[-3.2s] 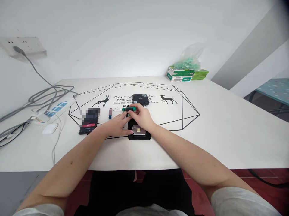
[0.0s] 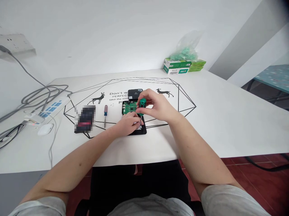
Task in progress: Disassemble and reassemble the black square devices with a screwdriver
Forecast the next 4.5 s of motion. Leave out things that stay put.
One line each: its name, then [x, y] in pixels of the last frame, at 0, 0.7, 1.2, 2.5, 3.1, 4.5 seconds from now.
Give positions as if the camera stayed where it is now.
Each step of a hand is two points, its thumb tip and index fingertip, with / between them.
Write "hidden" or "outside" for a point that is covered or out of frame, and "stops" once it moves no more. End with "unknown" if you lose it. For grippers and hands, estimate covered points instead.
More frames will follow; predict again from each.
left hand: [138, 123]/[142, 126] [129, 116]/[131, 116] [130, 119]/[131, 110] [131, 124]/[129, 110] stops
right hand: [137, 111]/[140, 102] [135, 107]/[139, 100] [137, 103]/[135, 102] [142, 100]/[140, 97] [141, 98]/[140, 98] [138, 101]/[143, 101]

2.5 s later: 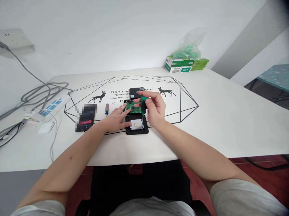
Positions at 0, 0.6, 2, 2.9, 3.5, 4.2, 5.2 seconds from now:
green and black screwdriver: [144, 108] [143, 108] [147, 106] [145, 108] [149, 108] [147, 108] [156, 99]
left hand: [132, 123]/[130, 109] [132, 123]/[130, 109] [132, 124]/[130, 109] [132, 124]/[130, 109] [132, 123]/[130, 110] [131, 124]/[131, 109] [136, 131]/[134, 125]
right hand: [145, 99]/[143, 97] [144, 97]/[142, 97] [141, 100]/[146, 100] [144, 100]/[141, 97] [144, 101]/[145, 103] [142, 102]/[138, 100] [153, 88]/[156, 87]

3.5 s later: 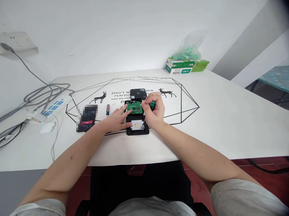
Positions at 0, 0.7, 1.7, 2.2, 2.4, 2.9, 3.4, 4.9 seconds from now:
green and black screwdriver: [150, 108] [148, 108] [157, 100] [159, 103] stops
black square device cover with label: [137, 125] [137, 125] [138, 125] [127, 104] [127, 106] [134, 102] [133, 106] [135, 110]
black square device case with green circuit board: [134, 108] [134, 108] [134, 108] [134, 108] [134, 108] [134, 108] [134, 108] [135, 115]
left hand: [132, 124]/[131, 110] [132, 125]/[131, 110] [136, 132]/[134, 126] [127, 102]/[125, 104] [127, 105]/[120, 94] [130, 109]/[126, 98] [123, 112]/[126, 105] [131, 113]/[130, 106]
right hand: [144, 101]/[145, 103] [142, 102]/[138, 101] [154, 89]/[156, 88] [146, 96]/[148, 92] [128, 107]/[128, 103] [133, 114]/[133, 94] [134, 115]/[130, 101] [132, 111]/[130, 103]

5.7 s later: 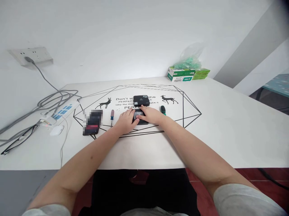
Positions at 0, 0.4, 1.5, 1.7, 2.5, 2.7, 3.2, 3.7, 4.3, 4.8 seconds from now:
green and black screwdriver: [163, 111] [163, 111] [141, 107] [138, 106] [147, 104] [147, 105] [147, 106] [148, 104] [134, 107] [137, 104]
left hand: [138, 118]/[134, 110] [140, 122]/[137, 111] [115, 112]/[115, 109] [119, 113]/[117, 110] [124, 113]/[128, 110] [128, 116]/[130, 112] [131, 118]/[132, 114] [131, 119]/[132, 113] [133, 121]/[134, 115] [132, 117]/[129, 118]
right hand: [136, 116]/[139, 110] [138, 113]/[142, 114] [141, 106]/[143, 104] [141, 108]/[141, 104] [152, 101]/[152, 100] [151, 102]/[151, 101] [151, 102]/[151, 102] [152, 100]/[153, 100] [136, 107]/[137, 104] [141, 103]/[142, 101]

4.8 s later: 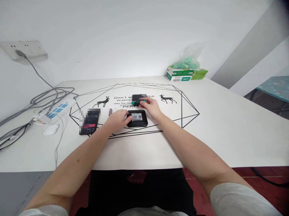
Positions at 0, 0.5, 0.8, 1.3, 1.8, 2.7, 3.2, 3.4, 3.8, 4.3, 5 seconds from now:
green and black screwdriver: [136, 103] [145, 108] [145, 109] [145, 105] [131, 108] [153, 101] [154, 102] [153, 102] [155, 101] [152, 99] [148, 103]
left hand: [130, 116]/[128, 117] [129, 115]/[130, 111] [129, 117]/[131, 113] [123, 114]/[126, 115] [132, 123]/[131, 125] [136, 127]/[131, 105] [136, 127]/[134, 109] [139, 127]/[138, 111] [139, 128]/[138, 112] [141, 132]/[140, 113] [135, 133]/[132, 110]
right hand: [139, 102]/[140, 100] [148, 105]/[146, 103] [148, 106]/[146, 104] [148, 102]/[148, 101] [134, 109]/[134, 106] [157, 97]/[156, 98] [156, 97]/[156, 99] [156, 98]/[156, 99] [159, 95]/[160, 95] [154, 92]/[154, 88] [148, 100]/[145, 93]

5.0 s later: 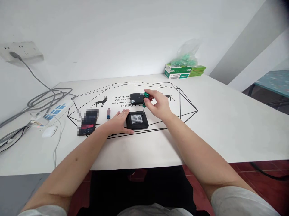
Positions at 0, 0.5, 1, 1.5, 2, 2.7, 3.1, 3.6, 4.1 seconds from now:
right hand: [145, 99]/[142, 92] [150, 96]/[145, 89] [147, 96]/[145, 93] [146, 95]/[143, 91] [142, 99]/[145, 93] [149, 94]/[146, 92] [146, 96]/[145, 92] [146, 97]/[143, 91] [145, 98]/[145, 89]

